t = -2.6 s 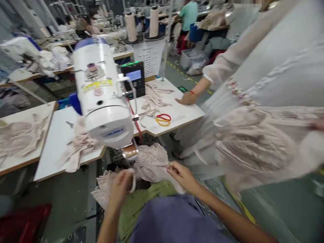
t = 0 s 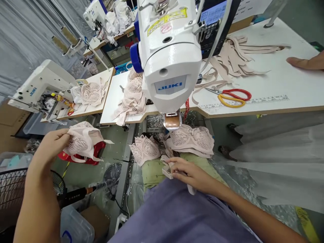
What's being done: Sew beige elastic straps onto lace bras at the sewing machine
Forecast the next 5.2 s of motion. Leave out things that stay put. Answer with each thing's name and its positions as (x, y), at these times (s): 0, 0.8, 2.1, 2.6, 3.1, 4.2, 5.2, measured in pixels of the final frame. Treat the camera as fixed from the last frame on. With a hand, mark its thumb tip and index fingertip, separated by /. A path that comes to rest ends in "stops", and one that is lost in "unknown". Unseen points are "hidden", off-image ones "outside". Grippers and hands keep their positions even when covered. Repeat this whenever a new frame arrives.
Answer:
beige lace bra: (171, 171) (158, 153) (150, 154) (154, 158) (159, 157) (168, 143) (166, 137)
beige lace bra with straps: (84, 140) (129, 159) (123, 159) (104, 146) (84, 85) (122, 98) (122, 98)
left hand: (68, 134)/(72, 140) (119, 162)/(126, 164) (111, 159)/(120, 161) (93, 147)/(99, 148) (65, 76)/(65, 70) (178, 140)/(179, 142) (169, 139)/(167, 141)
right hand: (173, 173)/(173, 177) (150, 155)/(150, 156) (141, 151)/(142, 153) (151, 155)/(155, 158) (167, 156)/(169, 160) (182, 139)/(181, 141) (248, 121)/(247, 121)

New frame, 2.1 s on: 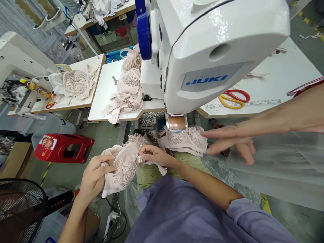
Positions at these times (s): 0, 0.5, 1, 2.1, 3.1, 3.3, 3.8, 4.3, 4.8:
beige lace bra: (151, 159) (156, 164) (163, 163) (169, 145) (169, 139) (171, 142) (173, 140) (172, 142) (175, 140)
beige lace bra with straps: (120, 169) (96, 153) (65, 71) (113, 90) stops
left hand: (104, 168)/(116, 170) (79, 153)/(88, 154) (32, 53)/(31, 43) (181, 142)/(180, 143) (172, 141)/(168, 143) (180, 143)/(175, 141) (182, 142)/(179, 136) (184, 148)/(184, 145) (186, 147)/(184, 144)
right hand: (141, 157)/(142, 158) (153, 161)/(156, 163) (175, 164)/(174, 167) (185, 141)/(183, 142) (263, 125)/(260, 125) (197, 145)/(193, 146) (187, 143)/(182, 143) (187, 148)/(187, 149) (189, 148)/(191, 150)

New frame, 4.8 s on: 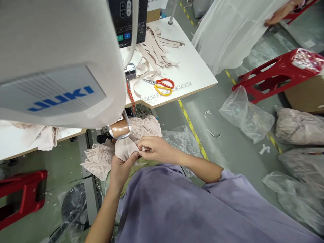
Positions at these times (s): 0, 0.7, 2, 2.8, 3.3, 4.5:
beige lace bra: (127, 148) (124, 149) (126, 147) (101, 146) (104, 142) (110, 136)
left hand: (137, 153)/(137, 148) (134, 151)/(135, 150) (137, 147)/(137, 149) (117, 163)/(106, 139) (117, 144)/(121, 132) (115, 144)/(120, 131)
right hand: (140, 152)/(142, 154) (144, 149)/(143, 145) (140, 150)/(139, 150) (126, 129)/(131, 130) (123, 127)/(124, 128) (131, 123)/(123, 122)

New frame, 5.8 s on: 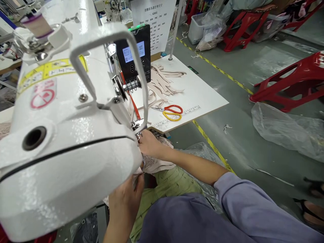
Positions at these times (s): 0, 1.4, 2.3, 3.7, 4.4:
beige lace bra: (147, 164) (140, 177) (150, 172) (143, 184) (140, 182)
red and yellow scissors: (170, 112) (170, 112) (170, 112) (188, 187) (179, 192)
left hand: (139, 174)/(132, 157) (162, 188)/(142, 174) (151, 178)/(152, 187) (143, 179)/(147, 186) (139, 182)/(143, 189)
right hand: (130, 142)/(126, 136) (152, 171)/(151, 166) (157, 175)/(152, 169) (193, 193)/(182, 176) (185, 203)/(172, 185)

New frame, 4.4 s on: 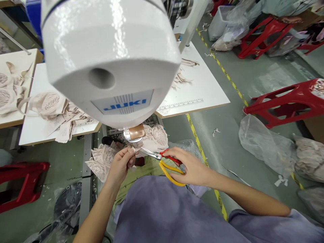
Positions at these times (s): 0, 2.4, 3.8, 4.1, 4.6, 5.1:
beige lace bra: (135, 150) (130, 146) (140, 140) (141, 137) (128, 139) (130, 137)
red and yellow scissors: (168, 163) (175, 87) stops
left hand: (134, 149)/(136, 156) (150, 171)/(129, 145) (139, 147)/(134, 128) (139, 146)/(134, 127) (137, 147)/(132, 129) (140, 145)/(135, 127)
right hand: (171, 172)/(162, 157) (143, 134)/(144, 133) unknown

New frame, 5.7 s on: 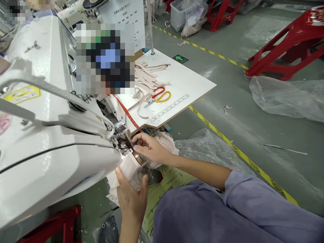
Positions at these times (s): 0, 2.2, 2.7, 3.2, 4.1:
beige lace bra: (131, 169) hidden (261, 135) (158, 161) (146, 174)
beige lace bra: hidden hidden hidden (124, 201) (76, 239)

